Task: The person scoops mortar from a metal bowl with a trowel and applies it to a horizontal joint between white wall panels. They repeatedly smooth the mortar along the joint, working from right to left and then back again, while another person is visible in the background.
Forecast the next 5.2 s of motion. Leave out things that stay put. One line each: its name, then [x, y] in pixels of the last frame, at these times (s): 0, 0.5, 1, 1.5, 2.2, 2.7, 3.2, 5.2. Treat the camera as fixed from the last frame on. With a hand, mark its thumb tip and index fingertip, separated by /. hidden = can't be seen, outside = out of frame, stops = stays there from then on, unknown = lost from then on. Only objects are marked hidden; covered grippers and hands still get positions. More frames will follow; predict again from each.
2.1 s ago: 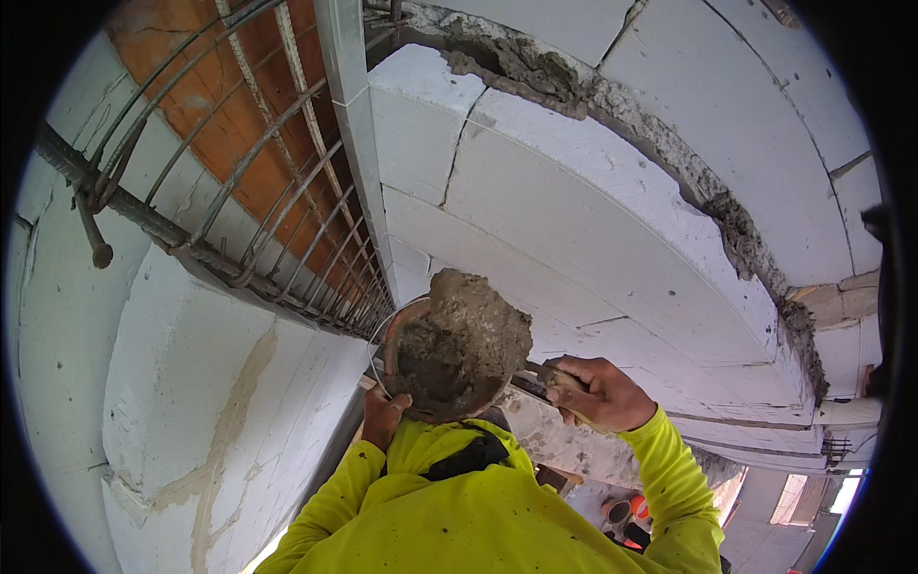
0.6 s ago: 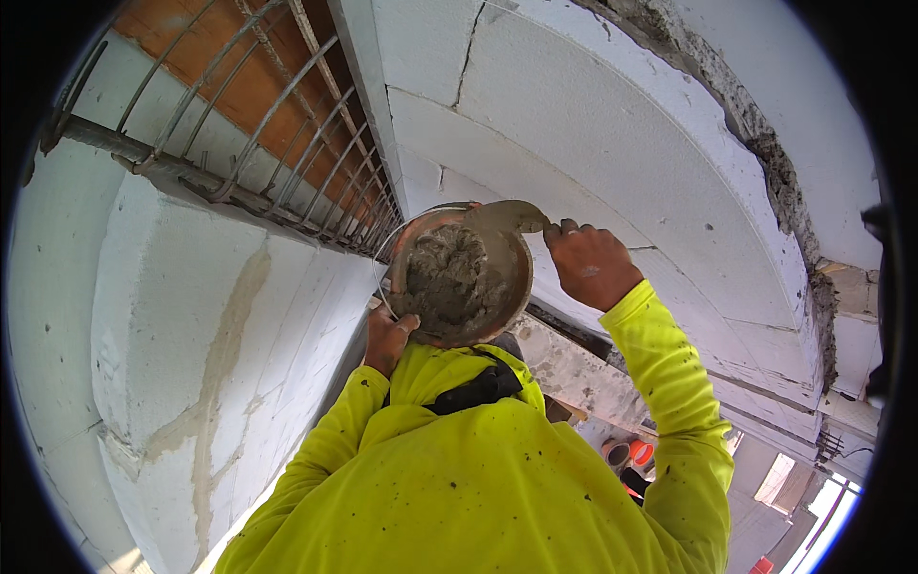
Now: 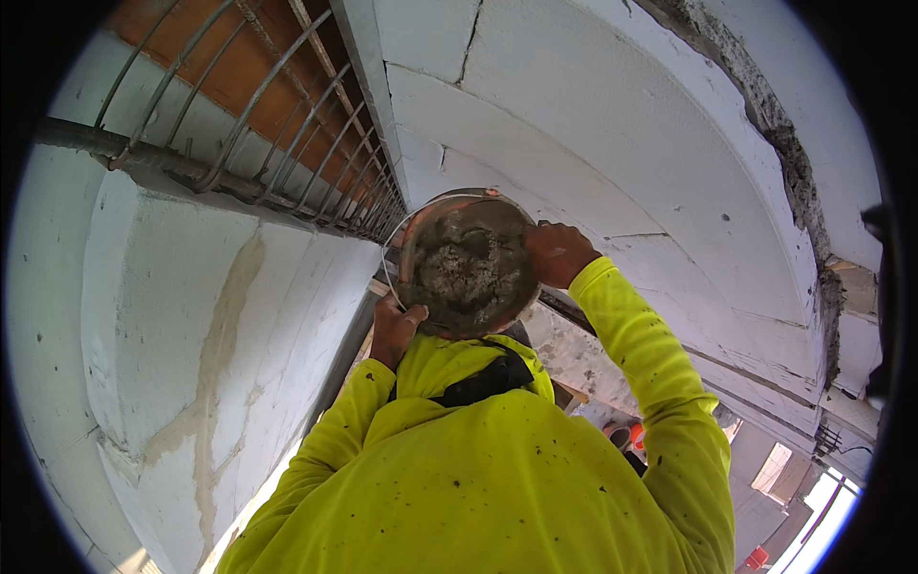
rounded metal trowel: [499, 230] [486, 259] [454, 286] [468, 283] [738, 53] [736, 74] [529, 244] outside
right hand: [528, 262]/[527, 252] [532, 322]/[525, 298] [476, 322]/[484, 310] [493, 333]/[501, 331] [786, 141]/[797, 113] [777, 174]/[787, 144] [581, 293]/[581, 272] [677, 31]/[670, 12]

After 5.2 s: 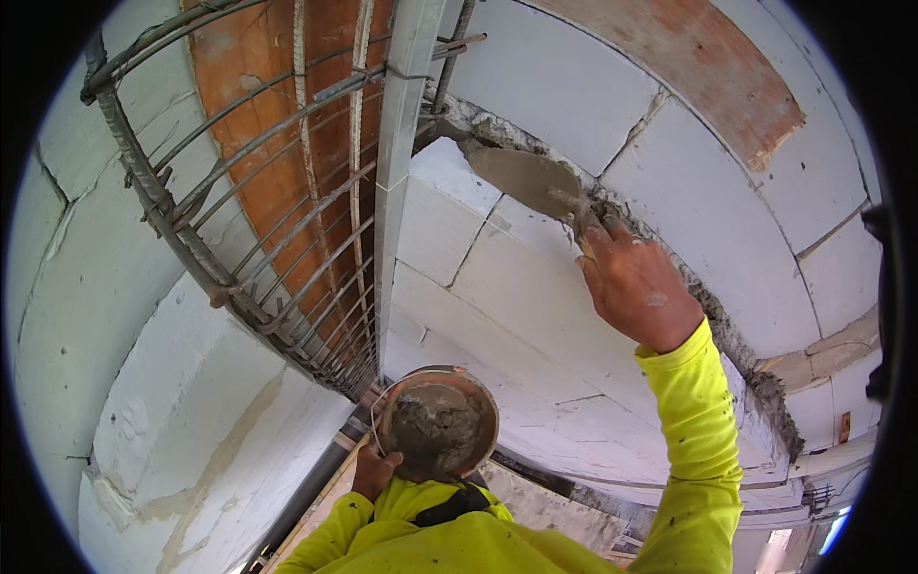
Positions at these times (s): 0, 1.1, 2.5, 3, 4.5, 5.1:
rounded metal trowel: [542, 189] [584, 202] [464, 435] [459, 428] [692, 287] [698, 302]
right hand: [597, 256]/[595, 239] [633, 261]/[636, 245] [488, 470]/[491, 457] [501, 463]/[497, 444] [716, 338]/[725, 314] [721, 342]/[718, 324]

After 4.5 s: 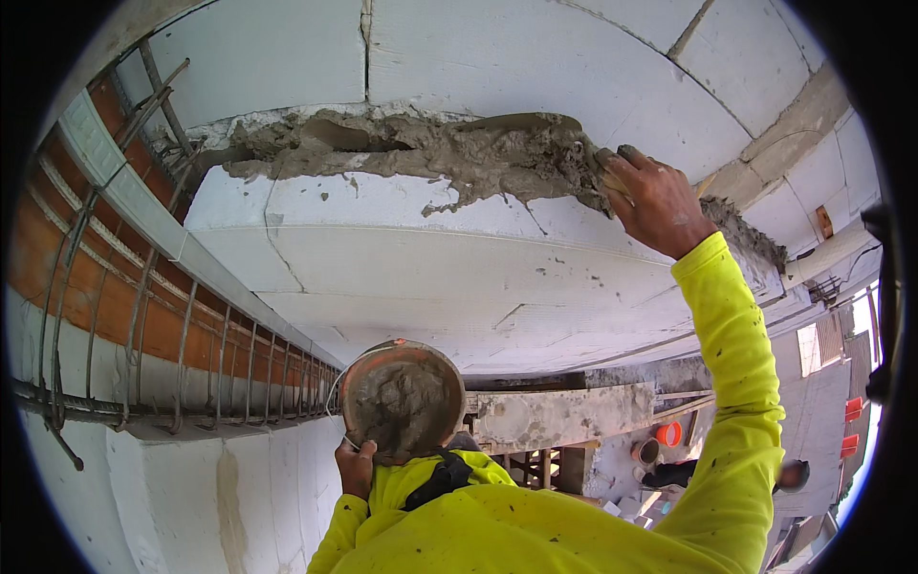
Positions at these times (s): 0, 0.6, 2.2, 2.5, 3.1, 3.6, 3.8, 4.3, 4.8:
round orange mortar bucket with wire handle: [402, 400] [391, 401] [387, 405] [390, 405] [386, 405] [395, 403] [400, 404] [405, 400] [383, 401]
rounded metal trowel: [552, 148] [569, 161] [572, 172] [495, 167] [615, 177] [461, 359] [430, 394] [401, 430] [456, 361]
right hand: [614, 190]/[610, 158] [620, 192]/[607, 173] [638, 197]/[635, 176] [585, 214]/[580, 186] [671, 235]/[669, 210] [537, 374]/[528, 357] [464, 404]/[460, 394] [425, 451]/[431, 449] [526, 400]/[519, 405]

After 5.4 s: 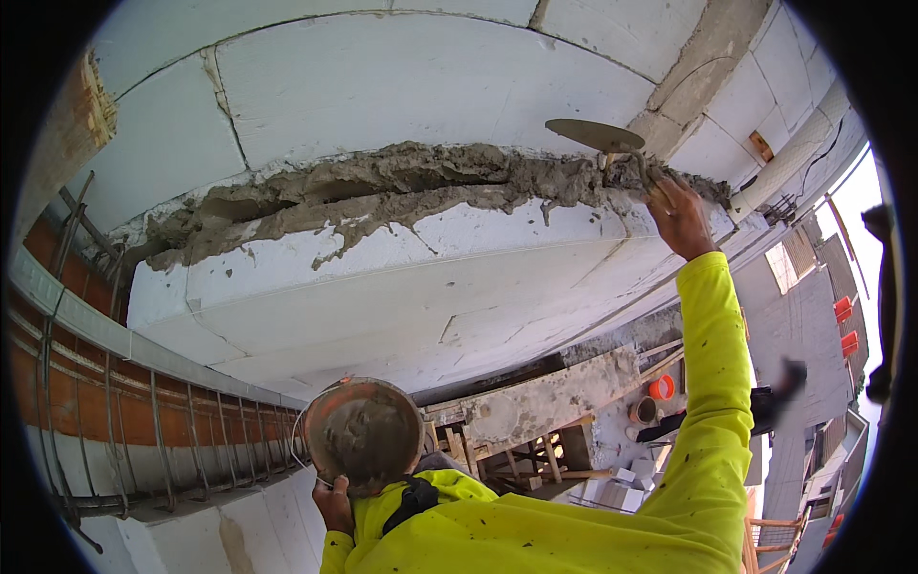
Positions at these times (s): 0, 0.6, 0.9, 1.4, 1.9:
rounded metal trowel: [605, 141] [610, 179] [573, 193] [646, 151] [381, 403]
right hand: [646, 202]/[648, 182] [654, 211]/[647, 192] [638, 226]/[632, 201] [685, 209]/[687, 189] [413, 416]/[410, 406]

